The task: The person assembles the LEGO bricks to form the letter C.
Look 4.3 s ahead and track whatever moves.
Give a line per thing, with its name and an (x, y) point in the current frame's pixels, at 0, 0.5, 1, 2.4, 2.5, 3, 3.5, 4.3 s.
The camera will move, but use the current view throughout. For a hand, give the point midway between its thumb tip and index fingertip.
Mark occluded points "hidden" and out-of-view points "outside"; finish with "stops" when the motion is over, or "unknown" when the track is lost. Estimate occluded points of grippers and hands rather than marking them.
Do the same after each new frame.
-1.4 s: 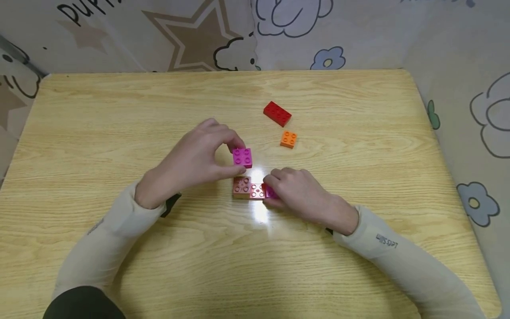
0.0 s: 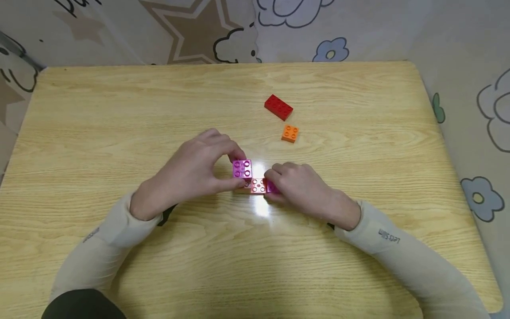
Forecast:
magenta 2x2 brick: (242, 169) (243, 177) (241, 177) (243, 177) stops
left hand: (244, 174) (245, 180) (241, 181) (243, 182) stops
right hand: (268, 188) (268, 187) (267, 188) (268, 188) (268, 188) (265, 181) (283, 119) (275, 108)

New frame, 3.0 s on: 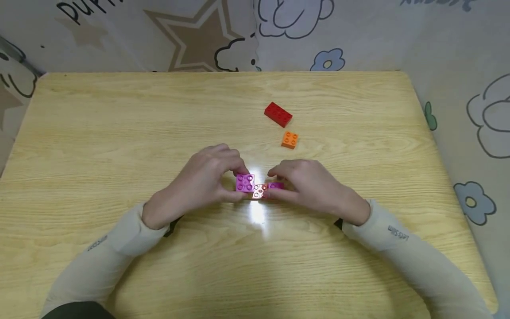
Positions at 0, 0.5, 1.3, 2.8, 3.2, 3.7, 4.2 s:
red 2x4 brick: (278, 114) (278, 114) (276, 113) (280, 129) (276, 137) (274, 147) (271, 163)
right hand: (266, 186) (283, 125) (274, 114) (274, 130) (270, 137) (269, 147) (264, 164)

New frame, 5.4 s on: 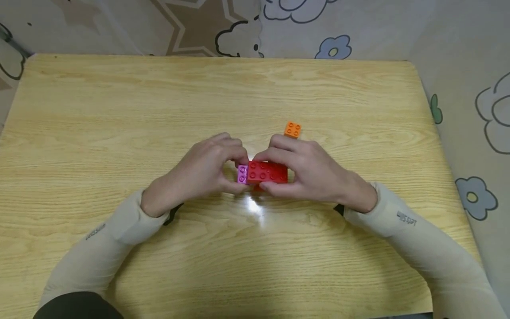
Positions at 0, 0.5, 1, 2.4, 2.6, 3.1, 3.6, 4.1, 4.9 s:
orange 2x2 brick: (292, 130) (292, 130) (292, 130) (292, 130) (292, 130) (292, 130) (292, 130) (296, 130) (304, 161)
right hand: (259, 174) (255, 174) (254, 174) (256, 176) (256, 176) (259, 171) (284, 140) (290, 132) (293, 163)

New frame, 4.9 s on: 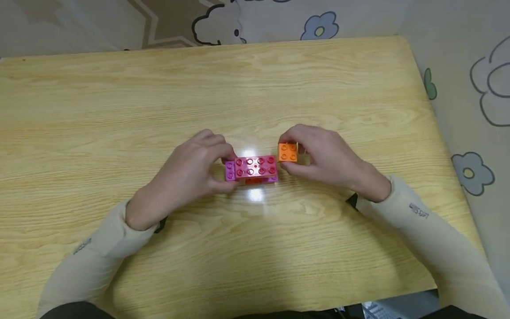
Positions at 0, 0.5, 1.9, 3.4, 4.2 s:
orange 2x2 brick: (288, 152) (282, 166) (279, 168) (282, 164) (281, 163)
left hand: (234, 175) (236, 176) (242, 173) (245, 175) (246, 176)
right hand: (282, 155) (273, 169) stops

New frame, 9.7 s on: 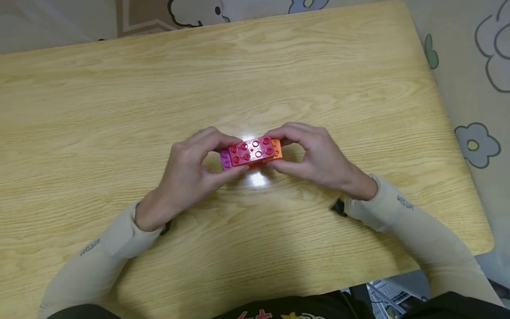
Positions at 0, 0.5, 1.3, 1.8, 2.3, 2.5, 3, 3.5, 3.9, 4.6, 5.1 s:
orange 2x2 brick: (277, 149) (277, 147) (276, 145) (273, 137) (273, 137) (273, 137) (274, 138) (275, 140) (277, 146) stops
right hand: (267, 153) (267, 152) (270, 145) (263, 142) (263, 143) (263, 142) (261, 142) (261, 141) (260, 153) stops

